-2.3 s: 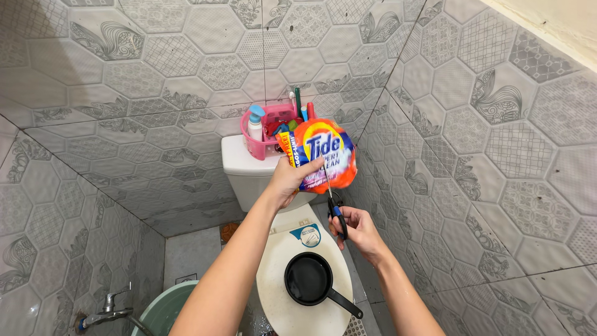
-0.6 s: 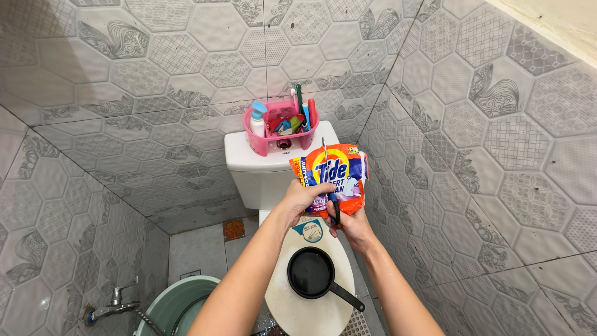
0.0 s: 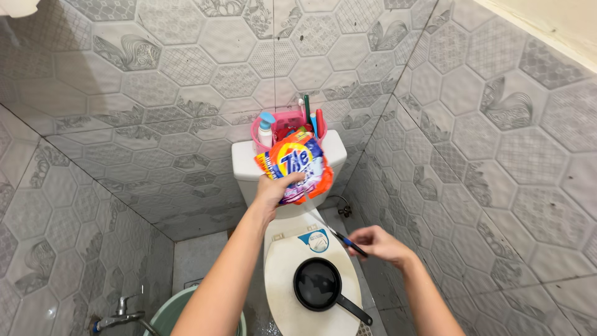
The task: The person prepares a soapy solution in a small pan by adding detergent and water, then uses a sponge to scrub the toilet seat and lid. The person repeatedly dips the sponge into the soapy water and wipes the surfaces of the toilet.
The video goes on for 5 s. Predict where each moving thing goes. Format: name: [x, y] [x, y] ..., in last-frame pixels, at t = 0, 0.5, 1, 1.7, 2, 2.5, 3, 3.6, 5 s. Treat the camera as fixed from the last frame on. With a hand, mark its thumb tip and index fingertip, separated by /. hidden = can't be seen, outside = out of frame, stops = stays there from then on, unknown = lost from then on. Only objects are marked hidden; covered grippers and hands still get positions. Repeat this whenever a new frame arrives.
orange Tide detergent sachet: [278, 175] [266, 174] [267, 174] [257, 192] [247, 195] [251, 187] [255, 180] [286, 169] [301, 171]
orange Tide detergent sachet: [312, 163] [298, 168] [297, 168] [313, 113] [288, 85] [280, 111] [271, 140] [264, 127] [264, 127]
scissors with black and blue handles: [341, 238] [339, 148] [327, 154] [312, 137] [312, 137] [312, 137] [312, 137] hidden [350, 165]
left hand: [302, 177]/[298, 173] [286, 178]/[282, 176] [286, 178]/[283, 177] [275, 196]/[272, 194] [265, 197]/[261, 195] [269, 189]/[266, 189] [273, 183]/[270, 182] [302, 181]/[296, 179] [303, 159]/[304, 158]
right hand: [352, 245]/[347, 244] [344, 165]/[354, 167] [333, 163]/[336, 157] [323, 118]/[321, 113] [297, 88]/[296, 83] [293, 113]/[293, 106] [276, 147]/[279, 143] [295, 159]/[295, 154] [353, 180]/[351, 171]

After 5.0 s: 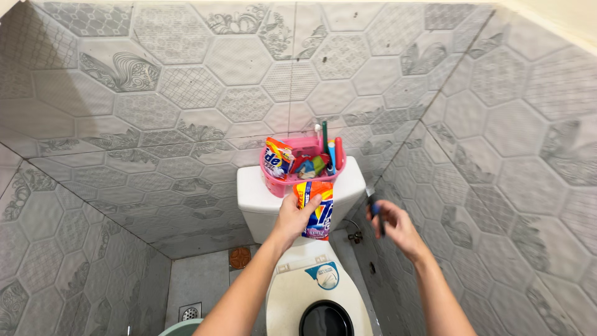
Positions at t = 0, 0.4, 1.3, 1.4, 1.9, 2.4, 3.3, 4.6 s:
orange Tide detergent sachet: [316, 209] [332, 215] [322, 229] [322, 230] [257, 212] [253, 208] [273, 203] [318, 268]
scissors with black and blue handles: [374, 208] [375, 238] [350, 242] [345, 240] [355, 170] [349, 146] [339, 159] [339, 159]
left hand: [320, 197]/[321, 193] [337, 201]/[338, 198] [332, 207]/[330, 206] [335, 211]/[332, 211] [259, 187]/[258, 191] [262, 188]/[259, 193] [282, 184]/[279, 190] [336, 273]/[335, 257]
right hand: [374, 220]/[371, 209] [380, 249]/[372, 237] [355, 248]/[353, 246] [350, 246]/[347, 244] [365, 179]/[366, 168] [369, 133]/[366, 133] [286, 178]/[284, 170] [327, 271]/[307, 277]

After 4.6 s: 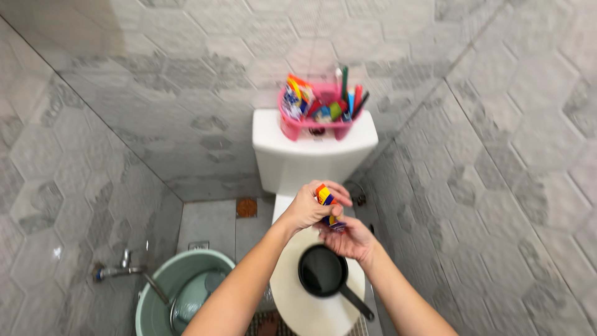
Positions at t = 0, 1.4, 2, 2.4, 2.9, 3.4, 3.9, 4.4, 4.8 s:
orange Tide detergent sachet: [327, 205] [353, 242] [352, 244] [350, 244] [345, 247] [349, 248] stops
left hand: [344, 208]/[344, 197] [340, 247]/[338, 240] [334, 246]/[333, 239] stops
right hand: [335, 210]/[315, 214] [349, 246]/[354, 234] [346, 253]/[350, 241] [346, 248]/[350, 239] [347, 251]/[346, 238] [344, 254]/[347, 245] stops

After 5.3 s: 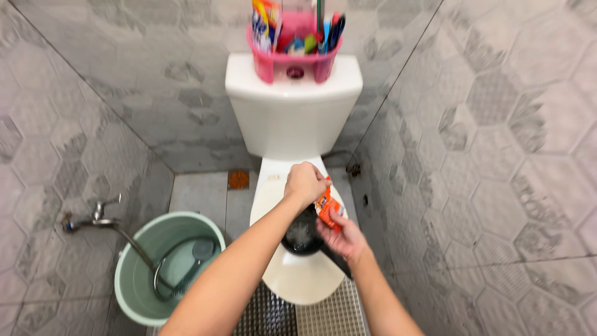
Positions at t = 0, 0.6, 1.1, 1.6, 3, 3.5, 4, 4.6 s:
orange Tide detergent sachet: [328, 207] [254, 67] [234, 49] [236, 44] hidden hidden hidden hidden
left hand: [330, 183]/[320, 183] [260, 38]/[258, 32] [228, 30]/[235, 26] [235, 20]/[239, 10] [281, 248]/[273, 223] stops
right hand: [332, 211]/[324, 212] [316, 188]/[310, 183] [292, 169]/[293, 166] [308, 205]/[305, 205] [310, 243]/[309, 225] [301, 240]/[302, 222] [303, 246]/[295, 222] [312, 241]/[313, 237]

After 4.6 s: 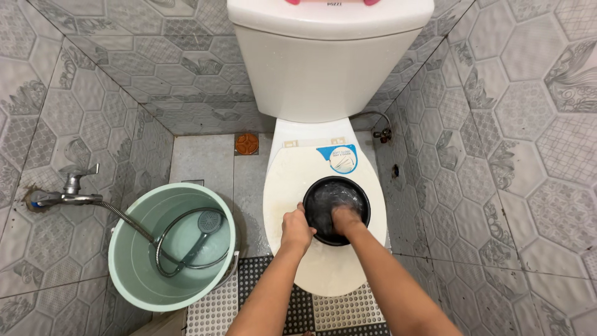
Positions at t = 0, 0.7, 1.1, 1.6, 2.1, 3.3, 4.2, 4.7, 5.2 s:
left hand: [310, 232]/[298, 202] [311, 231]/[305, 213] [315, 229]/[307, 210] [314, 228]/[307, 209] [315, 226]/[307, 207] [318, 220]/[309, 198] [316, 219]/[307, 198] [316, 215]/[317, 203] [344, 252]/[348, 241]
right hand: [336, 220]/[337, 214] [326, 195]/[335, 197] [325, 220]/[318, 215] [323, 218]/[311, 211] [321, 218]/[319, 208] [333, 186]/[340, 200] [327, 211]/[320, 207] [332, 194]/[326, 186] [376, 257]/[398, 252]

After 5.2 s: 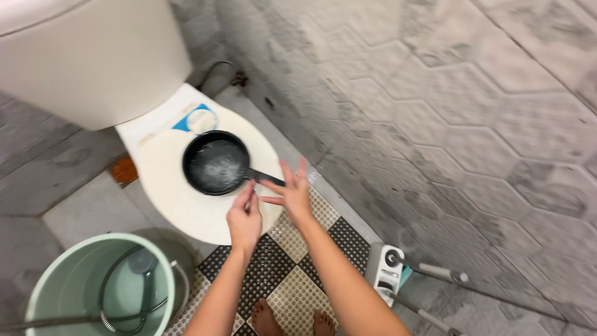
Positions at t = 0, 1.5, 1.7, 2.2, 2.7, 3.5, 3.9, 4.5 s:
teal scrub brush: [406, 275] hidden hidden hidden [435, 245] [384, 206] [275, 184] [229, 119]
left hand: [255, 195]/[255, 185] [399, 257]/[413, 255] [396, 257]/[411, 254] [393, 259]/[410, 256] [393, 249]/[409, 240] [342, 192]/[341, 185] [274, 191]/[274, 183] [216, 185]/[222, 182]
right hand: [286, 179]/[304, 163] [413, 244]/[407, 246] [410, 238]/[401, 238] [416, 241]/[409, 239] [418, 240]/[421, 245] [370, 194]/[386, 180] [276, 182]/[294, 162] [252, 124]/[252, 117]

